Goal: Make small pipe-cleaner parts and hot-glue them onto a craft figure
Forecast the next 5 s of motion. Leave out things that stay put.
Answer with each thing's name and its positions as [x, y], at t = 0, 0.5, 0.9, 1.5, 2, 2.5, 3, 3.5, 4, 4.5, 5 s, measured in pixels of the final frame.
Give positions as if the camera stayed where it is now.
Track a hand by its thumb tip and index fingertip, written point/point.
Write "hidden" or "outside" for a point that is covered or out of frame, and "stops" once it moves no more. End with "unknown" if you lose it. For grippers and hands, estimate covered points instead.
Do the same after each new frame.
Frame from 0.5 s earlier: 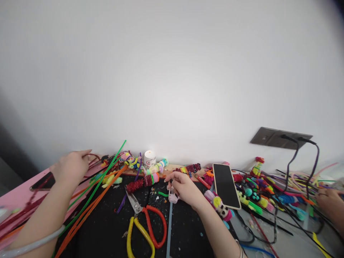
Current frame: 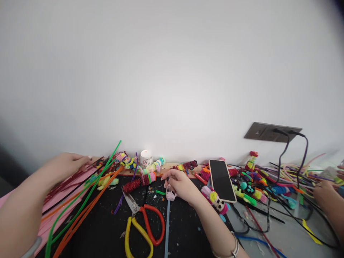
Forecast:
dark red glitter pipe cleaner: [75, 173] [97, 151] [157, 204] [162, 179] [160, 178] [140, 178] [151, 190] [146, 190] [142, 180] [143, 174] [98, 220]
small orange pipe-cleaner piece: hidden hidden hidden hidden hidden hidden hidden [168, 186] [160, 182] [158, 181] [150, 193]
left hand: [93, 157]/[91, 164] [104, 141]/[111, 142] [161, 211]/[161, 231] [164, 173]/[151, 195] [158, 178]/[140, 197] [148, 172]/[127, 193] [151, 187]/[149, 196] [150, 188]/[157, 160] [158, 185]/[160, 180] [158, 178]/[159, 171] [148, 191]/[151, 185]
right hand: [171, 182]/[163, 179] [166, 180]/[161, 179] [167, 170]/[171, 178] [173, 166]/[179, 174] [183, 161]/[186, 167] [177, 164]/[176, 170] [175, 165]/[175, 172] [163, 172]/[162, 177] [161, 178]/[159, 173] [174, 179]/[170, 170] [181, 198]/[179, 184]

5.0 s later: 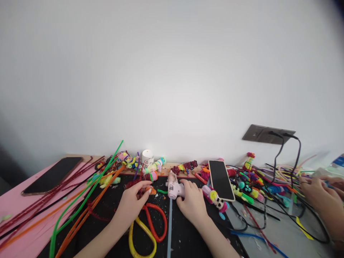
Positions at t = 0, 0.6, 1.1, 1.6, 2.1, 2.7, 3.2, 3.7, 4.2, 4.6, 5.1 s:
pale pink hot glue gun: [175, 188] [173, 197] [172, 197] [173, 197] [173, 196] [178, 183] stops
dark red glitter pipe cleaner: [102, 216] [102, 216] [101, 217] [102, 217] [102, 216] [105, 215] [112, 218] [201, 151] [201, 216] [165, 192] [165, 197]
small orange pipe-cleaner piece: [152, 191] [149, 188] [149, 188] [149, 188] [149, 188] [157, 201] [160, 215] [156, 207] [150, 189] [154, 192] [154, 190]
left hand: [151, 189]/[153, 184] [146, 188]/[148, 181] [146, 189]/[148, 181] [145, 189]/[147, 181] [145, 189]/[147, 182] [154, 199]/[157, 192] [157, 210]/[164, 206] [156, 202]/[159, 205] [146, 188]/[149, 186] [153, 192]/[151, 190] [154, 193]/[155, 188]
right hand: [182, 196]/[180, 183] [173, 204]/[176, 206] [172, 205]/[177, 207] [173, 203]/[178, 207] [173, 202]/[176, 204] [186, 188]/[181, 177] [156, 176]/[159, 183] [227, 146]/[225, 148] [186, 172]/[184, 185] [172, 195]/[166, 197] [172, 200]/[168, 205]

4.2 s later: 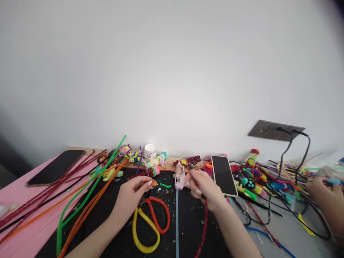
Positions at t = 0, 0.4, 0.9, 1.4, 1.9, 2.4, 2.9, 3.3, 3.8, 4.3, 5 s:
dark red glitter pipe cleaner: [206, 211] [168, 187] [168, 191] [167, 193] stops
small orange pipe-cleaner piece: [153, 183] [158, 186] [158, 185] [159, 189] [160, 190] stops
left hand: [150, 183]/[152, 181] [157, 186]/[154, 185] [157, 187]/[158, 183] [160, 190]/[157, 186] [161, 193]/[159, 188] [162, 194]/[159, 189] [161, 195]/[158, 191] [162, 196]/[159, 189] [162, 194]/[160, 190] stops
right hand: [191, 168]/[188, 181] [175, 190]/[169, 192] [176, 195]/[172, 199] [173, 197]/[170, 203] [172, 196]/[168, 203] [172, 196]/[168, 202] [172, 196]/[168, 203] [171, 196]/[168, 204] stops

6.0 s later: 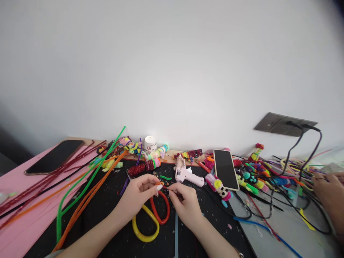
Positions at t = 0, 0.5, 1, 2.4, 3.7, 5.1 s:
dark red glitter pipe cleaner: [166, 188] [166, 188] [167, 190] [165, 194] [166, 196] [163, 215]
small orange pipe-cleaner piece: [160, 185] [160, 185] [161, 185] [159, 190] [159, 195] [150, 227]
left hand: [161, 186]/[160, 183] [161, 186]/[161, 184] [162, 187]/[161, 183] [161, 187]/[161, 187] [160, 192]/[159, 193] [157, 222]/[157, 223]
right hand: [171, 191]/[167, 196] [171, 192]/[167, 197] [172, 191]/[172, 201] [168, 197]/[167, 201] [167, 194]/[170, 201] [166, 222]/[167, 204]

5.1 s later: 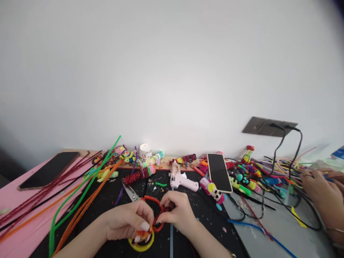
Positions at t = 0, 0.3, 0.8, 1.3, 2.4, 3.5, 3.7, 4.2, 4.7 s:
dark red glitter pipe cleaner: [156, 221] [156, 218] [156, 222] [152, 215] [154, 203] [154, 204] [154, 203] [152, 207] [154, 185]
small orange pipe-cleaner piece: [143, 234] [145, 229] [144, 234] [140, 226] [145, 212] [147, 212] [147, 211] [146, 215] [141, 189]
left hand: [150, 228]/[150, 230] [151, 223]/[153, 217] [149, 230]/[148, 218] [146, 222]/[144, 211] [152, 205]/[146, 203] [153, 205]/[147, 202] [153, 205]/[146, 202] [151, 208]/[146, 204] [141, 186]/[143, 179]
right hand: [158, 227]/[161, 210] [158, 221]/[163, 207] [160, 227]/[162, 209] [155, 216]/[160, 205] [160, 206]/[154, 199] [158, 204]/[152, 208] [158, 202]/[153, 205] [157, 206]/[152, 205] [174, 187]/[170, 179]

